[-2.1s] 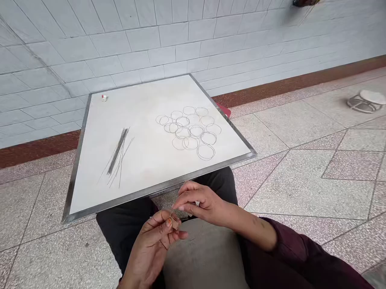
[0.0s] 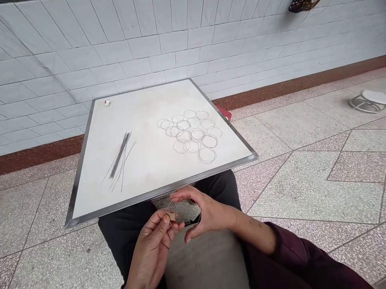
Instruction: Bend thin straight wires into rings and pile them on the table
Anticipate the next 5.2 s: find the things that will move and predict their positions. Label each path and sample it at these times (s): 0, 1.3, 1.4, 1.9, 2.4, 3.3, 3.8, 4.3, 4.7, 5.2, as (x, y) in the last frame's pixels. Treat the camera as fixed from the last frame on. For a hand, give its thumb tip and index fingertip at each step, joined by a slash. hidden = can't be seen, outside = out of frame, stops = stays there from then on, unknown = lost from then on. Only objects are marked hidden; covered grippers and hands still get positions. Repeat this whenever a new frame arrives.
thin metal wire: (183, 217) (182, 213) (182, 214) (186, 216) (183, 221) (181, 225) (180, 223) (181, 227) (180, 227) (180, 220)
left hand: (170, 216)/(172, 217) (169, 213)/(170, 213) (168, 212)/(170, 211) (167, 214)/(169, 214) (177, 220)/(180, 231) (174, 219)/(175, 201) (170, 216)/(173, 198) (172, 215)/(175, 202) (173, 214)/(175, 202) (167, 214)/(172, 198)
right hand: (187, 250)/(174, 199) (187, 251)/(173, 194) (185, 249)/(174, 193) (188, 244)/(174, 199) (176, 224)/(175, 219) (177, 225)/(173, 221) (178, 216)/(179, 222) (180, 217)/(178, 226) (177, 218)/(179, 226) (179, 210)/(175, 211)

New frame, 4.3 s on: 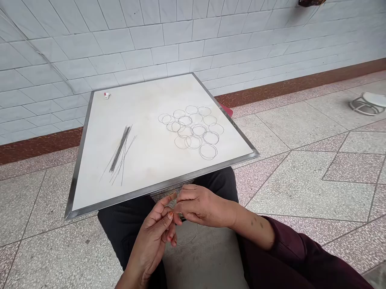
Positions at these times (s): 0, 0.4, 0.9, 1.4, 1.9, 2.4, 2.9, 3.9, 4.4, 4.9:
thin metal wire: (182, 222) (182, 221) (182, 215) (183, 214) (185, 220) (185, 220) (185, 223) (187, 216) (186, 217) (190, 216)
left hand: (174, 209)/(176, 196) (175, 209)/(176, 197) (169, 208)/(173, 193) (170, 209)/(174, 195) (176, 214)/(175, 197) (179, 216)/(176, 195) stops
right hand: (182, 211)/(180, 220) (179, 212)/(181, 221) (181, 205)/(177, 206) (179, 205)/(175, 208) (177, 215)/(177, 213) (177, 220)/(176, 217) (178, 221)/(178, 220) (178, 218)/(173, 213) (178, 218)/(174, 221) (179, 218)/(176, 221)

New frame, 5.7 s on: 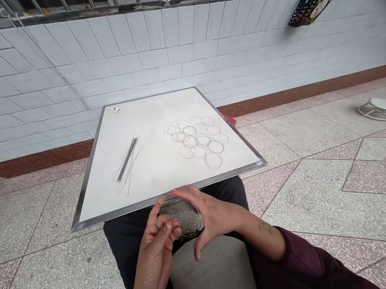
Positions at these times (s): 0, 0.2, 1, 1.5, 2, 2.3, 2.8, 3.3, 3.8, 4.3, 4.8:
thin metal wire: (185, 218) (183, 217) (190, 218) (184, 220) (181, 221) (182, 223) (180, 220) (175, 230) (170, 231) (167, 226) (165, 225)
left hand: (169, 219)/(160, 199) (167, 221)/(156, 202) (176, 225)/(160, 202) unknown
right hand: (199, 268)/(171, 193) (192, 257)/(173, 190) (197, 262)/(177, 200) (187, 262)/(174, 204) (181, 252)/(172, 202) (181, 250)/(172, 202) (180, 248)/(170, 201) (177, 265)/(163, 214) (177, 262)/(167, 217) (161, 251)/(162, 239) (159, 245)/(161, 242)

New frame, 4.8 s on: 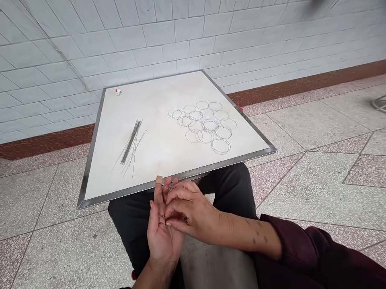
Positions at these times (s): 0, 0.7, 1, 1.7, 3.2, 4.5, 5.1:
thin metal wire: (173, 202) (173, 188) (174, 188) (173, 188) (175, 179) (177, 181) (176, 183)
left hand: (150, 199)/(160, 180) (169, 199)/(162, 187) (168, 197)/(161, 187) (171, 196)/(155, 181) (169, 190)/(157, 181) (169, 190)/(158, 183) (166, 192)/(155, 185)
right hand: (167, 221)/(168, 218) (175, 197)/(177, 199) (174, 200)/(173, 198) (176, 204)/(177, 203) (177, 194)/(177, 194) (180, 196)/(178, 198) (179, 201)/(174, 200)

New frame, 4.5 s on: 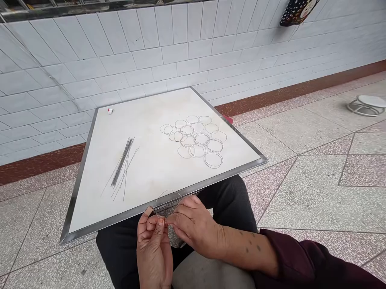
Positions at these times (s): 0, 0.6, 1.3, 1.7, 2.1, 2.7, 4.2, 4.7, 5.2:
thin metal wire: (169, 206) (168, 208) (179, 218) (184, 221) (186, 222) (190, 225) (193, 231) stops
left hand: (161, 218)/(149, 209) (157, 220)/(146, 212) (169, 226)/(158, 212) (171, 227)/(158, 211) (173, 230)/(161, 211) (181, 238)/(171, 210) (176, 241)/(171, 210) (177, 240)/(169, 209) (181, 243)/(167, 208)
right hand: (173, 223)/(170, 226) (171, 230)/(166, 229) (172, 254)/(174, 197) (180, 253)/(182, 192) (188, 256)/(184, 192) (199, 272)/(184, 197) (202, 278)/(178, 214) (208, 285)/(177, 213) (208, 288)/(177, 214)

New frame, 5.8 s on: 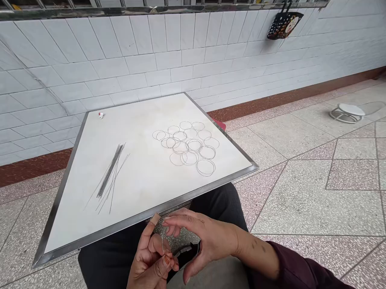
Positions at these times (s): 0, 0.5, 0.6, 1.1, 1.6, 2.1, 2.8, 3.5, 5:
thin metal wire: (180, 242) (183, 241) (184, 244) (183, 252) (176, 238) (174, 236) (170, 236) (164, 235) (165, 235)
left hand: (170, 253)/(155, 217) (171, 247)/(159, 220) (170, 251)/(157, 223) (169, 263)/(154, 228) (163, 249)/(153, 224) (164, 250)/(154, 227) (163, 250)/(153, 229) (162, 253)/(150, 233) (154, 252)/(147, 226)
right hand: outside/(164, 221) outside/(167, 218) outside/(170, 220) outside/(175, 219) (178, 278)/(172, 236) (172, 270)/(171, 258) (168, 266)/(171, 258) (169, 262)/(170, 259) (179, 250)/(179, 247)

